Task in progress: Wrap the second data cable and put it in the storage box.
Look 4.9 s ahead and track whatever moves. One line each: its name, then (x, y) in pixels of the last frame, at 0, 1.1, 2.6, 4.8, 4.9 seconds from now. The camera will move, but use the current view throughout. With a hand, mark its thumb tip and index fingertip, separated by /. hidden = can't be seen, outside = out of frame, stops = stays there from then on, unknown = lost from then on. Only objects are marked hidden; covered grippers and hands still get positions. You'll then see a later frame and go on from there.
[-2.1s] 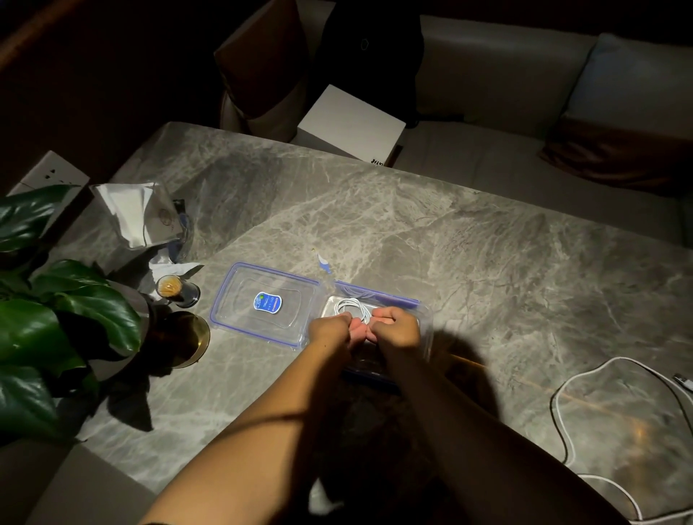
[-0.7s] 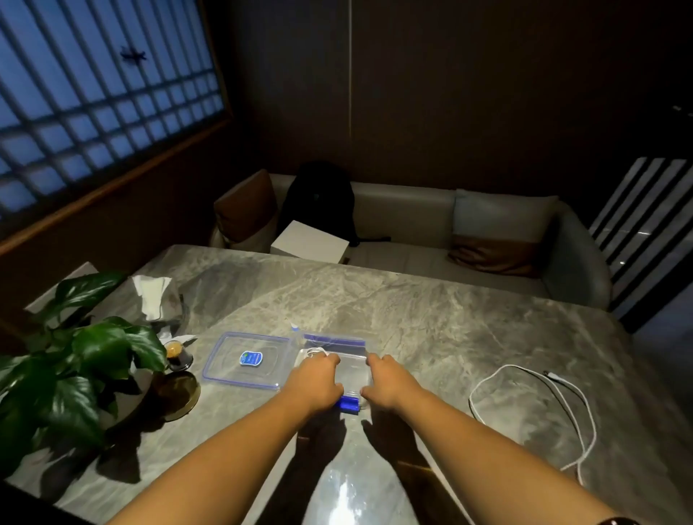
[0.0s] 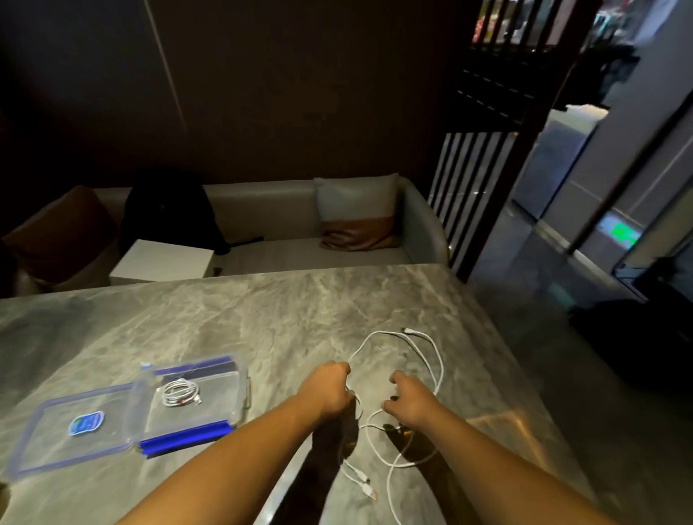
white data cable: (403, 417) (429, 386) (402, 349) (216, 411) (226, 412)
left hand: (349, 390)/(345, 372) (415, 335)/(419, 332) (381, 335)/(385, 345) (232, 349)/(283, 298) (225, 342)/(271, 290)
right hand: (379, 404)/(389, 382) (434, 353)/(438, 344) (387, 313)/(396, 309) unknown

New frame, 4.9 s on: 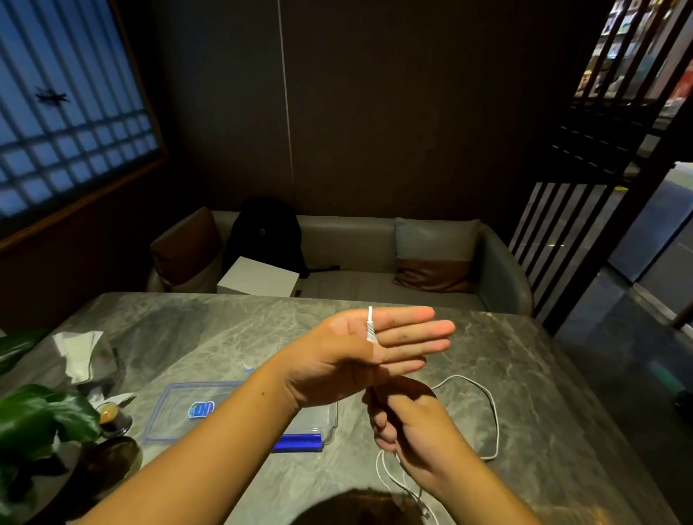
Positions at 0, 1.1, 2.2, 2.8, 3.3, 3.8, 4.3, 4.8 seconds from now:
white data cable: (384, 417) (411, 357) (396, 363) (375, 345) (372, 375) (392, 367) (406, 371) (415, 370)
left hand: (393, 355)/(431, 317) (380, 415)/(417, 379) (429, 388)/(460, 370) (398, 343)/(419, 319) (385, 356)/(404, 339) (407, 373)/(425, 362) (429, 379)/(442, 380) (427, 374)/(448, 362)
right hand: (372, 394)/(368, 405) (438, 315)/(425, 333) (376, 310)/(380, 337) (377, 375)/(367, 403) (401, 386)/(402, 406) (423, 333)/(423, 343) (397, 323)/(399, 335) (410, 309)/(410, 323)

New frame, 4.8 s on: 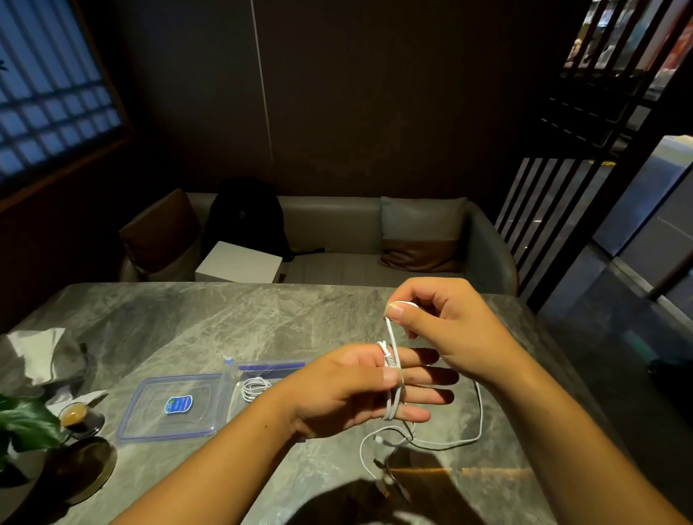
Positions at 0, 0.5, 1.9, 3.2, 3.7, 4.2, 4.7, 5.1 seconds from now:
white data cable: (393, 370) (399, 366) (389, 346) (367, 329) (353, 330) (375, 351) (395, 352) (398, 346)
left hand: (405, 374)/(429, 357) (402, 371)/(429, 351) (411, 349)/(430, 341) (384, 325)/(406, 301) (365, 330)/(385, 309) (382, 366)/(411, 351) (400, 376)/(439, 358) (406, 366)/(447, 343)
right hand: (387, 304)/(387, 320) (382, 303)/(381, 315) (391, 300)/(387, 312) (380, 333)/(364, 336) (371, 367)/(372, 383) (408, 300)/(403, 313) (381, 293)/(379, 304) (380, 301)/(378, 314)

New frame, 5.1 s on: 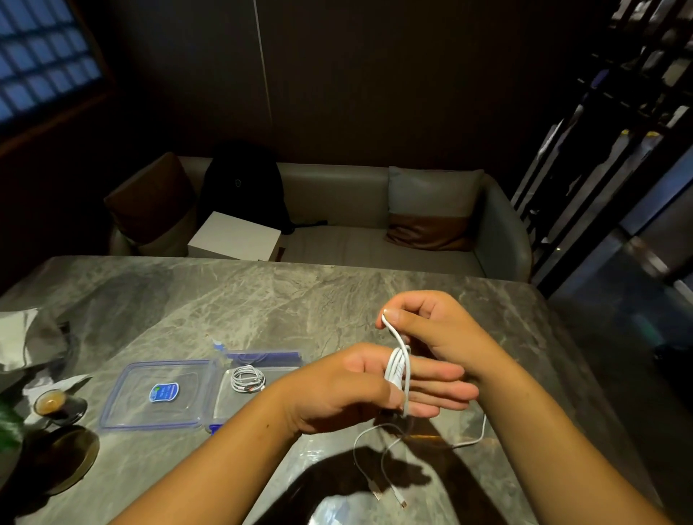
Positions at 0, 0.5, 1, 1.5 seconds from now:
white data cable: (400, 370) (376, 350) (358, 340) (367, 358)
left hand: (408, 401)/(460, 371) (387, 364)/(430, 332) (363, 348)/(398, 319) (372, 367)/(404, 343)

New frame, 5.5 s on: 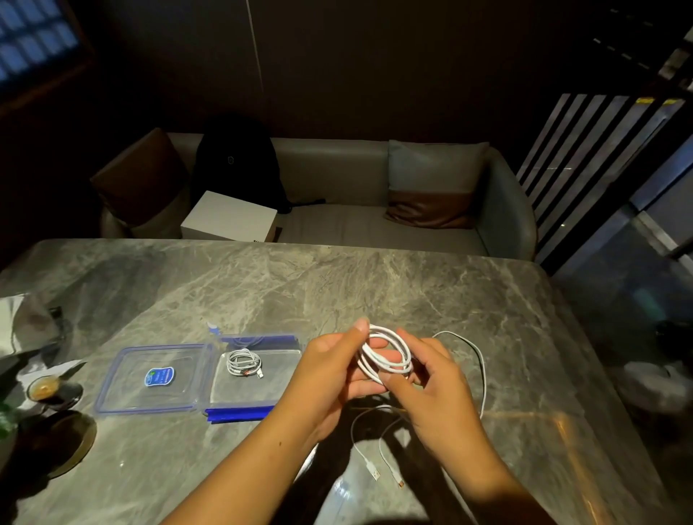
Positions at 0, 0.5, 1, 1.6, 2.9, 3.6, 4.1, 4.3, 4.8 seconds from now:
white data cable: (384, 355) (383, 367) (384, 383) (370, 369) (376, 380) (369, 383) (370, 380) (377, 386) (380, 377)
left hand: (364, 321)/(392, 339) (370, 348)/(381, 351) (370, 364)/(380, 371) (354, 351)/(367, 358) (360, 362)/(372, 356) (353, 363)/(364, 362) (356, 363)/(366, 362) (365, 368)/(374, 366) (367, 360)/(376, 358)

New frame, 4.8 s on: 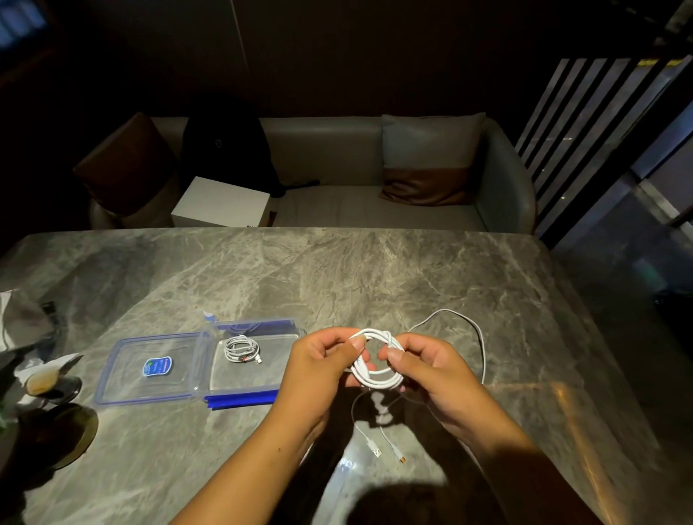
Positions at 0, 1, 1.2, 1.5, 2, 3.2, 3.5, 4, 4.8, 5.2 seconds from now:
white data cable: (376, 358) (369, 352) (368, 353) (357, 358) (269, 348) (252, 349) (254, 350) (252, 347) (247, 358) (235, 356)
left hand: (362, 342)/(371, 339) (360, 350)/(361, 330) (358, 347)/(363, 328) (347, 349)/(342, 337) (257, 355)/(255, 334) (247, 352)/(236, 351) (250, 348)/(242, 352) (236, 351)/(239, 354) (253, 374)/(248, 343) (271, 388)/(267, 358)
right hand: (383, 350)/(378, 356) (380, 342)/(392, 372) (379, 345)/(368, 354) (373, 350)/(367, 357) (285, 341)/(278, 344) (266, 341)/(277, 344) (268, 342)/(279, 345) (268, 353)/(271, 342) (270, 382)/(280, 340) (298, 394)/(303, 352)

